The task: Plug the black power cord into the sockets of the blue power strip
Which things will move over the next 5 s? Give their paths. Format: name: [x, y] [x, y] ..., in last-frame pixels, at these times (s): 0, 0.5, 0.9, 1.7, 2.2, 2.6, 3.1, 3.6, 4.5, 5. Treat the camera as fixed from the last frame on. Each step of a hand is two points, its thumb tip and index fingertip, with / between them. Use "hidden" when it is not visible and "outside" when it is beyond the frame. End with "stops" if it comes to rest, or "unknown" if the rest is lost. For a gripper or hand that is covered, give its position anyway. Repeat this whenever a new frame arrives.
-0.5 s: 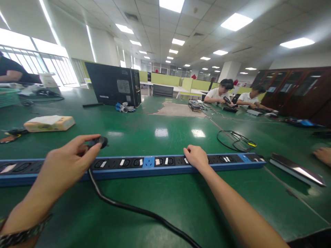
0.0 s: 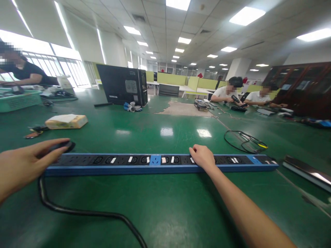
black power cord with plug: [119, 202] [108, 205] [100, 208] [110, 212] [122, 226] [124, 228] [114, 234] [151, 220] [148, 220] [157, 214]
right hand: [191, 148]/[193, 154] [191, 148]/[193, 155] [191, 148]/[193, 154] [195, 146]/[196, 153] [208, 163]/[214, 154] [209, 158]/[210, 157] [211, 159]/[210, 158] [211, 158]/[210, 158] outside unknown

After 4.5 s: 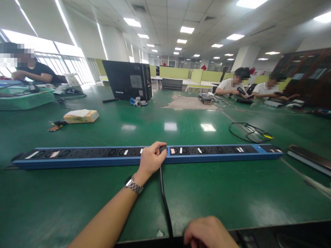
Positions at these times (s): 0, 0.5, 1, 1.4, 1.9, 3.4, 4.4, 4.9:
black power cord with plug: [163, 193] [169, 189] [190, 187] [185, 184] [190, 185] [224, 177] [221, 180] [221, 181]
left hand: [166, 150]/[166, 147] [165, 146]/[165, 144] [169, 144]/[168, 145] [163, 141]/[165, 146] [159, 143]/[159, 146] stops

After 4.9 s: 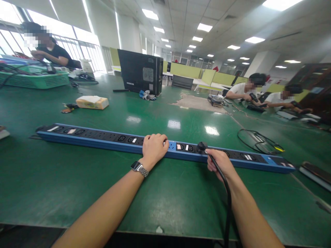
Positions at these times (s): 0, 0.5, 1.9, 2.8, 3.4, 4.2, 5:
black power cord with plug: [228, 187] [222, 190] [222, 189] [223, 187] [219, 191] [268, 191] [262, 195]
right hand: [205, 149]/[211, 160] [205, 151]/[209, 150] [180, 137]/[188, 141] [192, 149]/[200, 150] [192, 145]/[198, 148] [232, 150]/[239, 151] [230, 152]/[237, 153]

